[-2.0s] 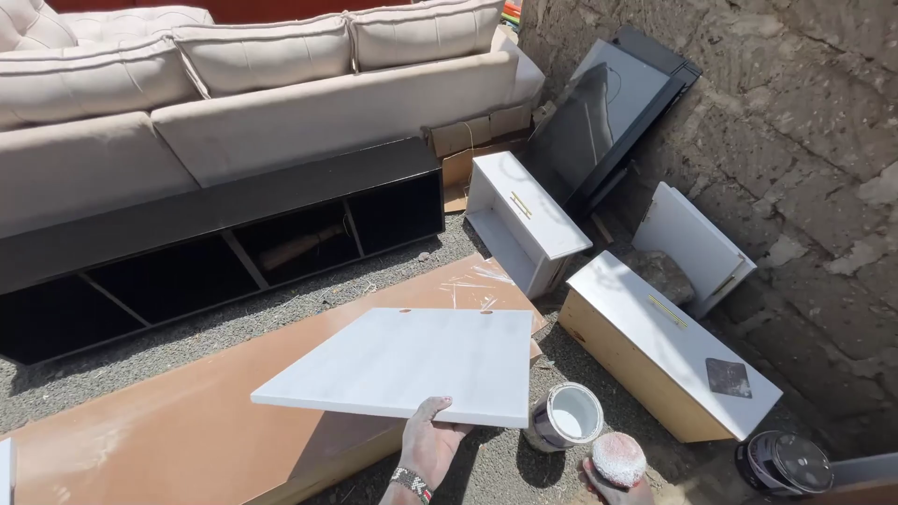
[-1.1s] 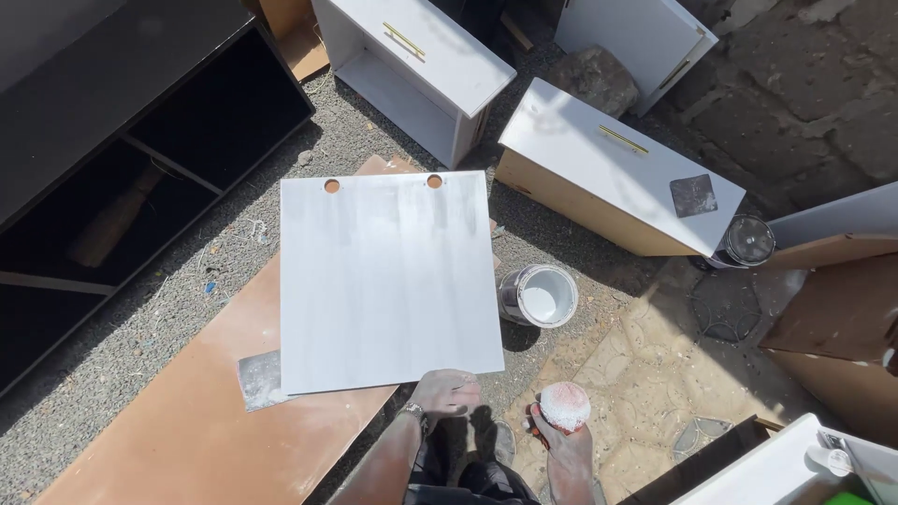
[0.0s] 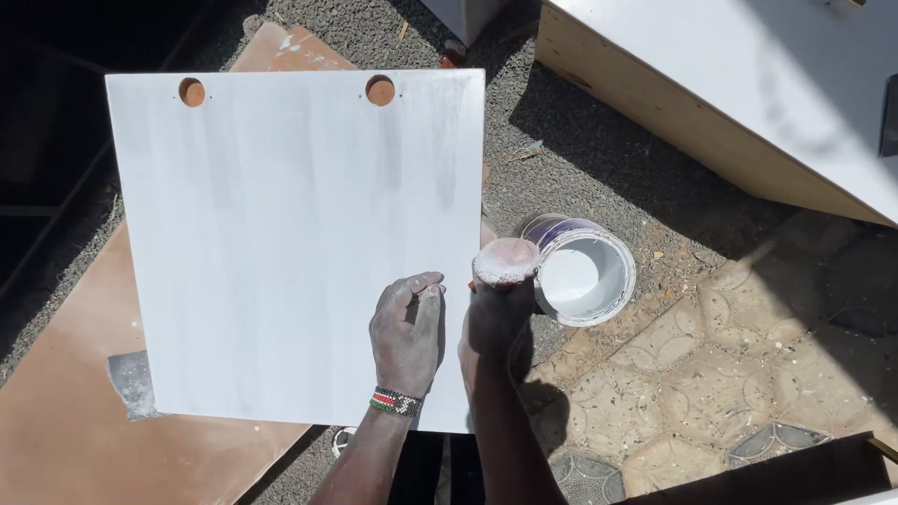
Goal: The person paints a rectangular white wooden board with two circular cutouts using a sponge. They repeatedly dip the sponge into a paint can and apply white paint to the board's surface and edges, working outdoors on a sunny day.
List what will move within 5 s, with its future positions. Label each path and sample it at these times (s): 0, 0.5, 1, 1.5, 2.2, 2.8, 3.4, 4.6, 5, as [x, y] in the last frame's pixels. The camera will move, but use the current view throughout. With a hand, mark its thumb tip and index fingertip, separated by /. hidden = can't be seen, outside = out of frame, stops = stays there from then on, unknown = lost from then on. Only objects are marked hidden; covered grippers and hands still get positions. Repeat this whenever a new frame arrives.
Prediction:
round orange sponge pad with white paint: [505, 264] [589, 307] [571, 263] [573, 286] [550, 289] [537, 372] [519, 365] [551, 230] [610, 143]
left hand: [429, 286]/[437, 274] [573, 371]/[580, 365] [560, 330]/[537, 308] [538, 302]/[527, 296] [544, 313]/[539, 299] [499, 280]/[485, 334] [494, 253]/[470, 231] [507, 204]/[465, 274] [514, 209]/[474, 270]
right hand: [471, 264]/[487, 265] [591, 325]/[602, 296] [567, 264]/[581, 257] [579, 269]/[577, 275] [573, 277]/[568, 278] [551, 372]/[539, 348] [529, 367]/[517, 355] [562, 230]/[559, 224] [619, 131]/[623, 128]

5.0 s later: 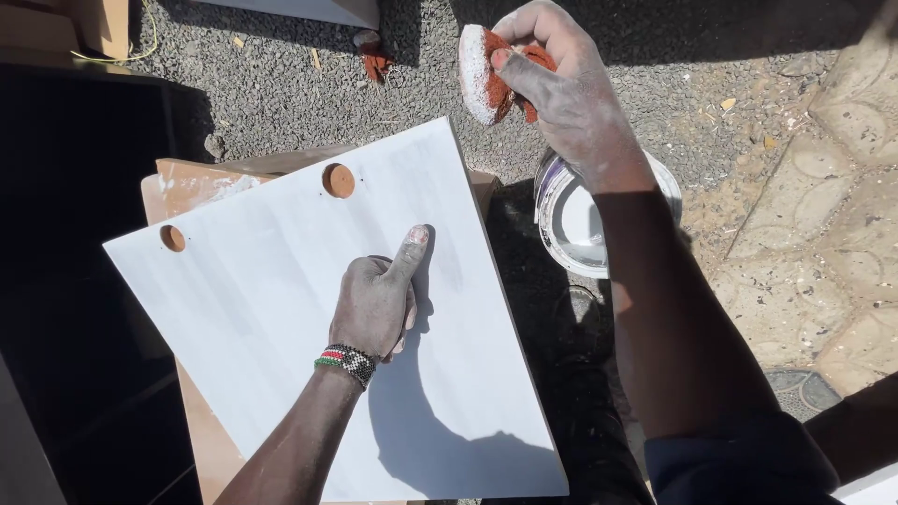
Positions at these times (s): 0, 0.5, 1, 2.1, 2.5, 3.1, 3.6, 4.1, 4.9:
round orange sponge pad with white paint: [491, 76] [548, 402] [579, 483] [450, 92] [523, 380] [601, 430] [548, 415] [537, 300] [478, 49]
left hand: [424, 228]/[406, 328] [404, 211]/[408, 313] [401, 224]/[402, 308] [394, 216]/[399, 318] [399, 225]/[390, 297] [448, 275]/[436, 351] [385, 215]/[397, 310] [386, 200]/[394, 311] [392, 196]/[404, 301]
right hand: [493, 54]/[494, 47] [547, 398]/[544, 386] [601, 497]/[584, 481] [469, 76]/[431, 67] [534, 383]/[531, 385] [616, 422]/[596, 406] [563, 431]/[528, 391] [541, 325]/[516, 280] [473, 43]/[453, 50]

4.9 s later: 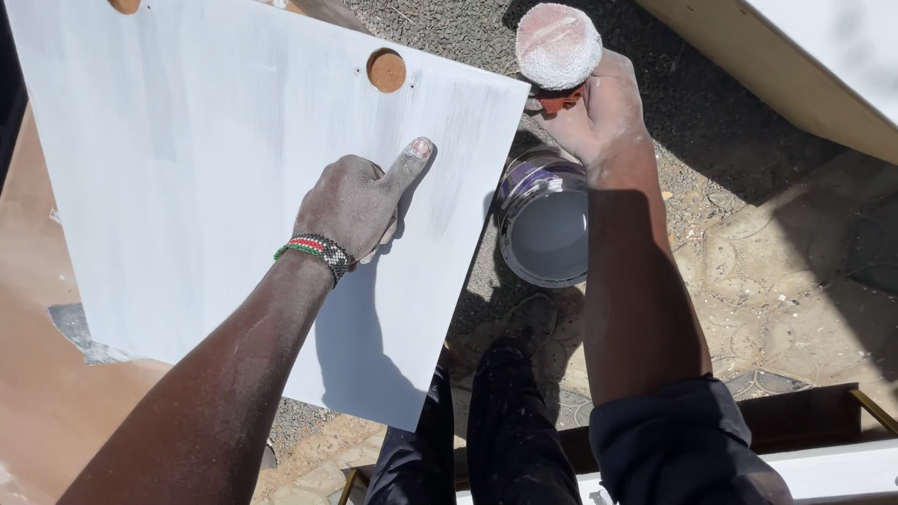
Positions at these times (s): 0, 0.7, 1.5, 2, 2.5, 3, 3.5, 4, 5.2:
white board with two round cutouts: [267, 210] [267, 210] [267, 210] [263, 274] [238, 259] [265, 256] [238, 228] [224, 248] [299, 275]
round orange sponge pad with white paint: [558, 52] [521, 161] [438, 395] [510, 433] [374, 458] [432, 433] [497, 336] [602, 292] [553, 208]
left hand: [426, 140]/[386, 239] [425, 138]/[381, 242] [416, 196]/[394, 221] [317, 361]/[353, 375] [294, 345]/[298, 364] [337, 365]/[332, 354] [415, 337]/[420, 321] [435, 331]/[454, 312] [519, 287]/[513, 267]
right hand: [558, 44]/[537, 35] [509, 153]/[480, 141] [434, 384]/[417, 385] [512, 420]/[497, 409] [370, 479]/[356, 421] [427, 431]/[440, 385] [497, 328]/[513, 259] [605, 292]/[609, 278] [558, 211]/[556, 194]

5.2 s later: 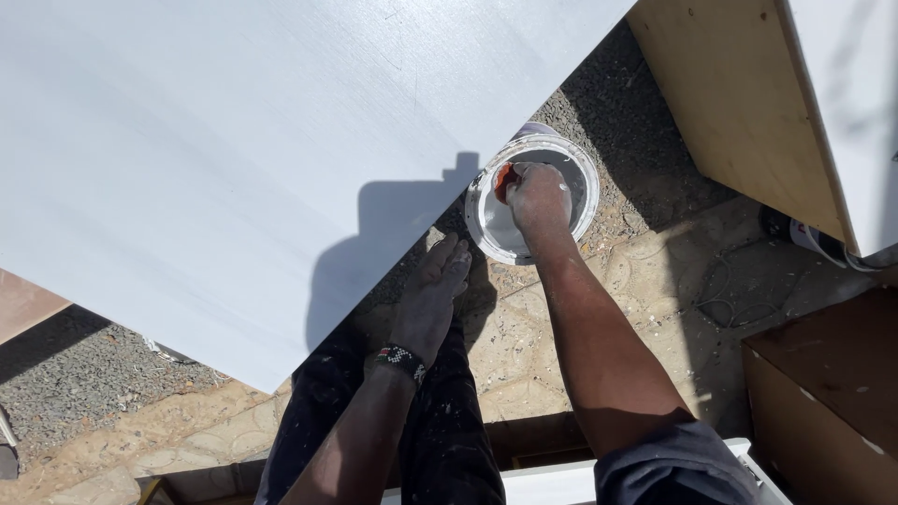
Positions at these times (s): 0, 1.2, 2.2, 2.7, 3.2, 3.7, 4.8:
round orange sponge pad with white paint: [507, 184] [503, 214] [536, 205] [415, 278] [597, 47] [445, 223] [420, 248]
left hand: [468, 259]/[457, 237] [438, 242]/[458, 226] [478, 296]/[486, 287] outside/[438, 120] [483, 24]/[395, 124] outside/[403, 102] [475, 0]/[376, 113]
right hand: [512, 188]/[512, 169] [519, 221]/[511, 197] [552, 188]/[535, 186] [430, 279]/[421, 276] [601, 67]/[611, 57] [453, 211]/[464, 201] [408, 246]/[415, 236]

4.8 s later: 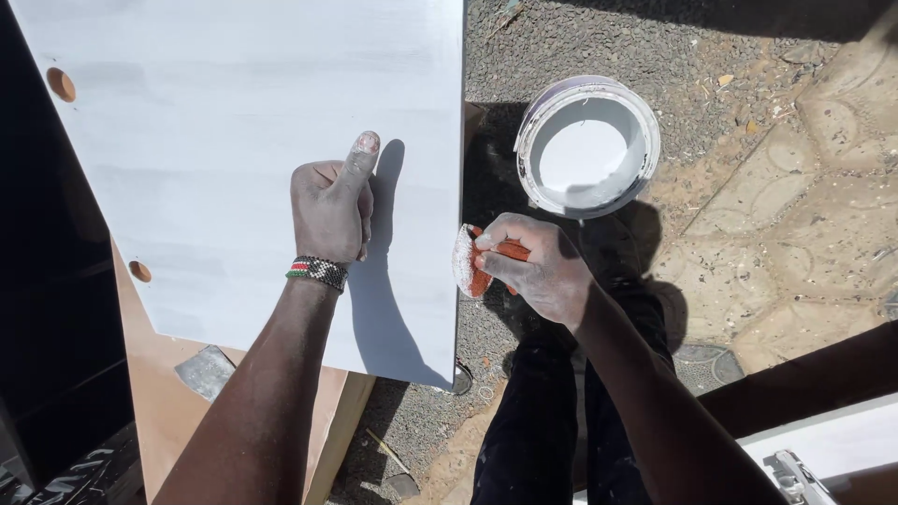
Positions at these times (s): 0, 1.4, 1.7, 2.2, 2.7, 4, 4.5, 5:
round orange sponge pad with white paint: [473, 261] [472, 215] [460, 405] [473, 232] outside [467, 347] [452, 355] [464, 260]
left hand: [368, 132]/[369, 217] [377, 203]/[365, 287] [367, 201]/[359, 286] [375, 203]/[372, 297] [384, 208]/[367, 297] [363, 203]/[358, 291] [386, 172]/[380, 268] [378, 165]/[380, 264]
right hand: [462, 264]/[466, 255] [479, 207]/[479, 194] [467, 404]/[466, 398] [483, 238]/[477, 239] outside [473, 363]/[460, 342] [453, 376]/[442, 347] [444, 241]/[451, 254]

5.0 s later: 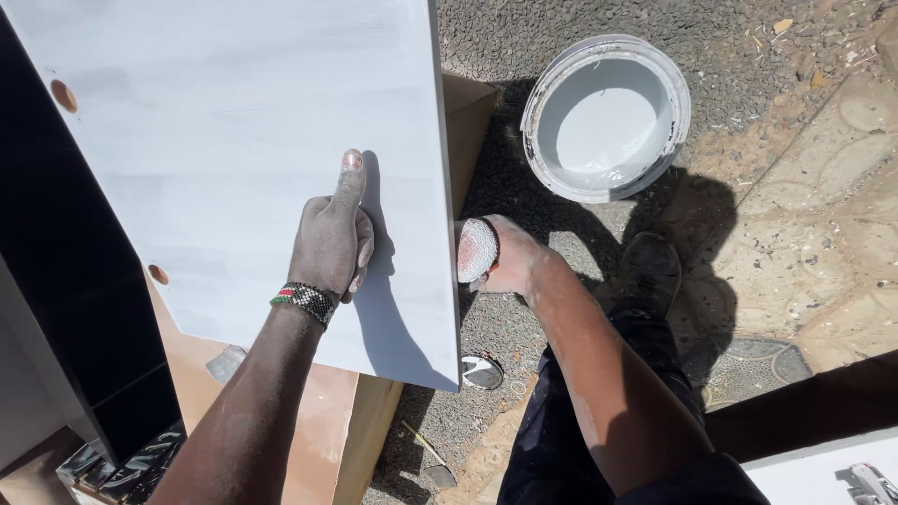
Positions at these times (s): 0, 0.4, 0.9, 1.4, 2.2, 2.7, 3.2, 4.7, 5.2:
white board with two round cutouts: [260, 175] [260, 175] [260, 175] [260, 175] [260, 175] [336, 153] [321, 155] [293, 225] [272, 232]
round orange sponge pad with white paint: [476, 251] [488, 192] [499, 1] outside [560, 211] [443, 461] [397, 444] [531, 214] [660, 159]
left hand: [354, 153]/[366, 260] [358, 154]/[366, 254] [366, 156]/[374, 255] [370, 154]/[375, 262] [336, 150]/[365, 255] [280, 340]/[292, 357] [304, 334]/[308, 324] [483, 281]/[483, 275] [458, 244]/[471, 213]
right hand: [454, 231]/[461, 244] [476, 223]/[491, 195] outside outside [579, 172]/[575, 182] [436, 439]/[418, 431] [386, 431]/[389, 359] [495, 176]/[459, 109] [669, 148]/[653, 136]

